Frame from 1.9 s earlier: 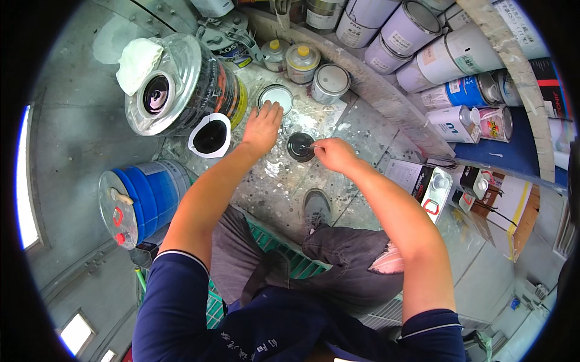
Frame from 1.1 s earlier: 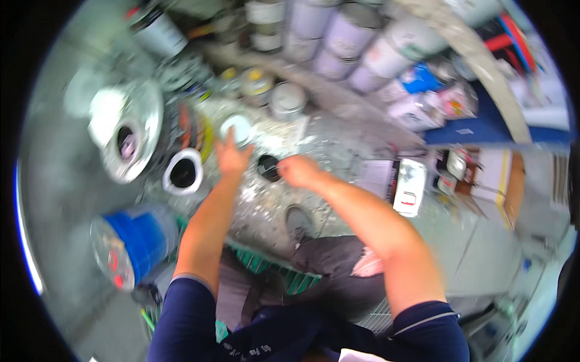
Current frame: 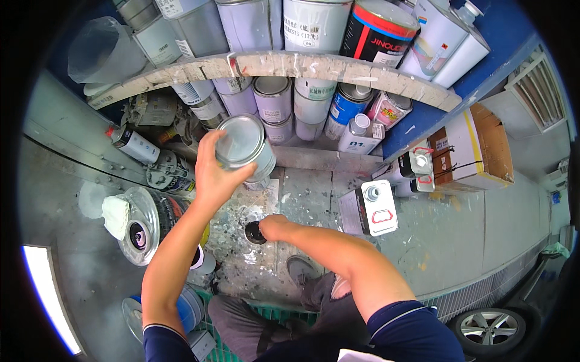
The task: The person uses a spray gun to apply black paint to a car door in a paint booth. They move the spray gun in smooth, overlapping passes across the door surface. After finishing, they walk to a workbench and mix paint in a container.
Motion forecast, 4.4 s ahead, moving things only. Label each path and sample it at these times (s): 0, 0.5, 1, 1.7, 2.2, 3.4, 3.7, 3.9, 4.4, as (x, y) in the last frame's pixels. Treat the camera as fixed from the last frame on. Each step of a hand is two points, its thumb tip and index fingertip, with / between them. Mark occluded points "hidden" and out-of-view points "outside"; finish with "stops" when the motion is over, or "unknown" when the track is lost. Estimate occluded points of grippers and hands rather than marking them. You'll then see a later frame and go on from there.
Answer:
round paint can with pale lid: (246, 148) (257, 101) (271, 88) (266, 82) stops
rectangular thinner can with red handle: (369, 209) (369, 209) (369, 209) (369, 209) (369, 209) (365, 210) (361, 207) (359, 198) (345, 205)
left hand: (249, 165)/(222, 132) (263, 104)/(225, 83) (278, 80)/(245, 60) (254, 84)/(245, 74) (228, 285)/(219, 268) (220, 318)/(212, 310) (219, 319)/(210, 311) stops
right hand: (265, 233)/(267, 232) (265, 232)/(266, 231) (261, 232)/(263, 231) (262, 233)/(264, 233) (261, 226)/(265, 225) (370, 233)/(397, 218) (363, 219)/(397, 211) (363, 203)/(401, 199) (357, 206)/(384, 176)

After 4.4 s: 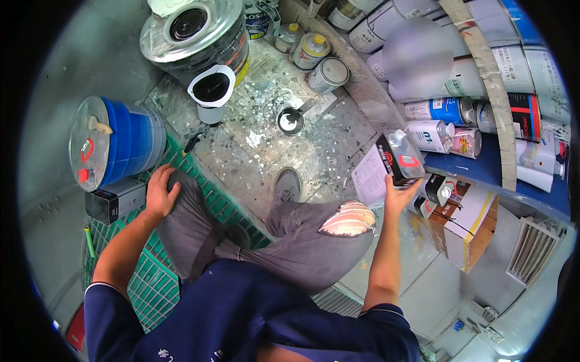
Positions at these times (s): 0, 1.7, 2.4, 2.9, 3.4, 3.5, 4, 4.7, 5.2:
rectangular thinner can with red handle: (388, 167) (314, 164) (311, 164) (307, 165) (302, 166) (302, 166) (305, 167) (378, 157) (384, 172)
right hand: (386, 176)/(421, 176) (336, 165)/(364, 125) (340, 166)/(367, 125) unknown

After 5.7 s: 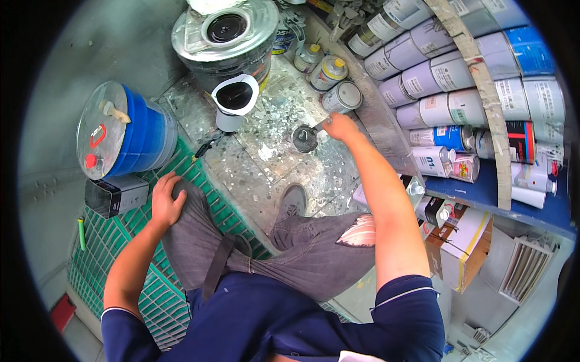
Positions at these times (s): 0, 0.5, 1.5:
flat stirring stick: (320, 126) (312, 129) (310, 142)
right hand: (324, 123)/(332, 117) (320, 128)/(320, 129) (317, 144)/(316, 141)

